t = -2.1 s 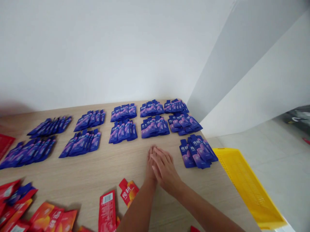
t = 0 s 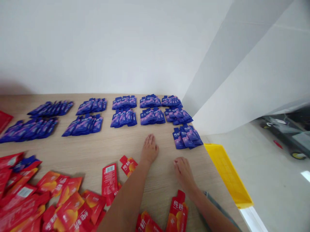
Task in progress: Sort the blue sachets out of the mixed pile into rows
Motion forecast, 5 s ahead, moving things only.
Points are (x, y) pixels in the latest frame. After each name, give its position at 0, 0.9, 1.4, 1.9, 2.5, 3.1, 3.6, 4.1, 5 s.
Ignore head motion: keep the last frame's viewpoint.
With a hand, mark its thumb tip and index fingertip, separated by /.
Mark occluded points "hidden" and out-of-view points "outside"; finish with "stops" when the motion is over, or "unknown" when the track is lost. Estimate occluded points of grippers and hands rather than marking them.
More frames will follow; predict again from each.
pile of red sachets: (68, 208) (68, 208) (68, 208) outside outside outside outside outside outside
left hand: (157, 145)/(156, 136) outside unknown

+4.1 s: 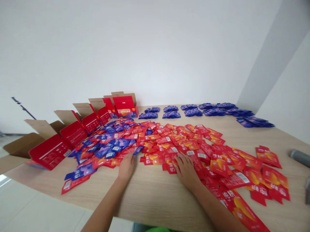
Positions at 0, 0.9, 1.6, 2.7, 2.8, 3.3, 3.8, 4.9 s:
bunch of blue sachets: (135, 151) (170, 168) (174, 165) (174, 162) (175, 163) (179, 165) stops
blue sachet: hidden hidden hidden (130, 164) (130, 164) (128, 159) (139, 159) (170, 156)
left hand: (133, 157)/(135, 153) (171, 167)/(169, 174) (127, 149)/(131, 142) (169, 157)/(168, 159) (170, 159)/(171, 163) (138, 160)/(130, 154) (139, 166)/(140, 154) (132, 155)/(130, 148)
right hand: (178, 165)/(174, 158) (170, 154)/(170, 159) (181, 155)/(178, 158) (182, 152)/(180, 152) (183, 151)/(180, 152) (185, 152)/(191, 147) (181, 153)/(182, 154) (183, 154)/(184, 153)

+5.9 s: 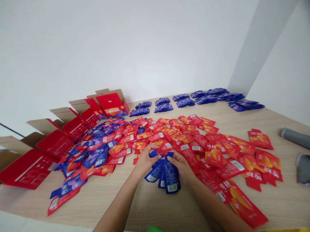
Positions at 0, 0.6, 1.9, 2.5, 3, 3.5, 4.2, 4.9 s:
bunch of blue sachets: (165, 172) (172, 171) (172, 159) stops
left hand: (161, 157)/(159, 149) (175, 175)/(175, 162) (170, 152)/(167, 150) (145, 130)/(139, 127) (142, 133)/(140, 132) (131, 127)/(132, 123) (161, 151)/(165, 147) (136, 138)/(137, 136)
right hand: (168, 157)/(166, 156) (172, 152)/(170, 149) (169, 151)/(168, 153) (172, 150)/(169, 152) (171, 149)/(169, 152) (171, 150)/(168, 152) (172, 150)/(168, 148) (172, 151)/(169, 152)

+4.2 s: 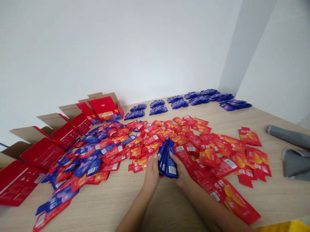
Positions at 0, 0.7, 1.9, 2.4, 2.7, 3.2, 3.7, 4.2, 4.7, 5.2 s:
bunch of blue sachets: (167, 159) (167, 160) (171, 155) (169, 156) (170, 156) (169, 156) (169, 156) (170, 156) (176, 159) (181, 158)
left hand: (156, 154)/(160, 150) (131, 142)/(132, 140) (147, 147)/(151, 152) (157, 152)/(159, 156) (159, 151)/(161, 151) (160, 157)/(161, 150) (159, 157)/(165, 153) (159, 158)/(167, 154) (174, 169)/(168, 153) (190, 186)/(177, 160)
right hand: (167, 152)/(163, 151) (167, 153)/(164, 155) (173, 149)/(169, 149) (173, 149)/(168, 149) (173, 150)/(168, 150) (175, 149)/(168, 149) (174, 149)/(167, 148) (174, 150)/(167, 149) (179, 148)/(170, 149) (184, 149)/(171, 147)

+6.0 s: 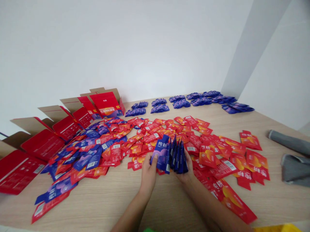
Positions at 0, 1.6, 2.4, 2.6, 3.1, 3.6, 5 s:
bunch of blue sachets: (173, 155) (169, 161) (170, 158) (172, 158) (177, 157) (174, 158) (166, 180)
left hand: (158, 153)/(158, 158) (146, 151)/(147, 149) (113, 144)/(112, 141) (111, 139)/(111, 138) (157, 155)/(160, 158) (165, 158)/(165, 153) (171, 189)/(162, 166)
right hand: (179, 147)/(174, 146) (170, 151)/(166, 153) (174, 149)/(170, 150) (175, 149)/(170, 149) (182, 147)/(174, 144) (179, 146)/(169, 148) (161, 180)/(166, 164)

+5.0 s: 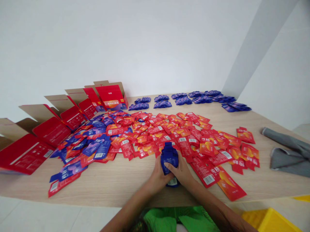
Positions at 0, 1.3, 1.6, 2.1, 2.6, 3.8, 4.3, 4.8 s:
bunch of blue sachets: (170, 164) (169, 161) (170, 161) (164, 163) (153, 164) (149, 179) (153, 173) (158, 177)
left hand: (174, 172)/(166, 154) (173, 156)/(172, 153) (170, 155)/(166, 148) (156, 160)/(156, 160) (150, 160)/(148, 163) (151, 167)/(149, 162) (150, 175)/(147, 171) (158, 179)/(155, 170)
right hand: (166, 163)/(170, 151) (173, 155)/(165, 156) (173, 156)/(163, 156) (167, 155)/(164, 148) (153, 153)/(154, 146) (151, 165)/(150, 157) (161, 171)/(156, 166) (163, 174)/(161, 165)

